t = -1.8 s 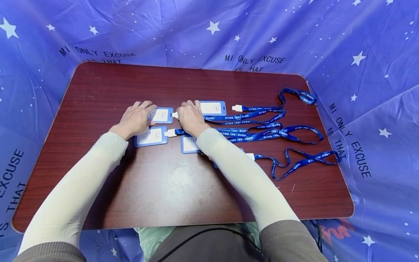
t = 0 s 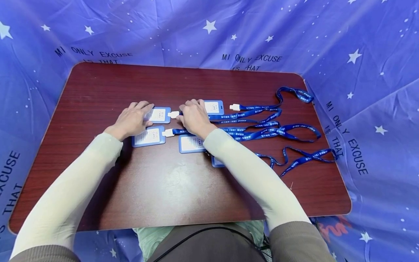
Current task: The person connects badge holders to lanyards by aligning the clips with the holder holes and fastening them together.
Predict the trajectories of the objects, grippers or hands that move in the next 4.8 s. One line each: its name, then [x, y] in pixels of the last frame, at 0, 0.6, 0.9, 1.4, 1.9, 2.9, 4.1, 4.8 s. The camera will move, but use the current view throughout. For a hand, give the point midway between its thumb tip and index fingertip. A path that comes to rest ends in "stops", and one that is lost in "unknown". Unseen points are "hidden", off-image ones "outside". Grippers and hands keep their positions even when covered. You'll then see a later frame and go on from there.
left hand: [157, 114] [156, 109] [156, 107] [161, 107] [167, 109] [180, 115] [185, 120] [187, 119]
right hand: [182, 112] [193, 110] [198, 110] [209, 110] [219, 111] [234, 110] [241, 104] [240, 106]

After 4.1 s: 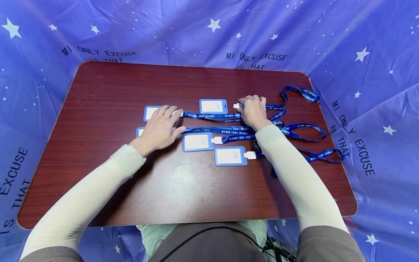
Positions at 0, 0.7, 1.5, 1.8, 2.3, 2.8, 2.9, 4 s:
left hand: [188, 119] [191, 118] [200, 109] [205, 105] [208, 103] [211, 103] [212, 103] [216, 105]

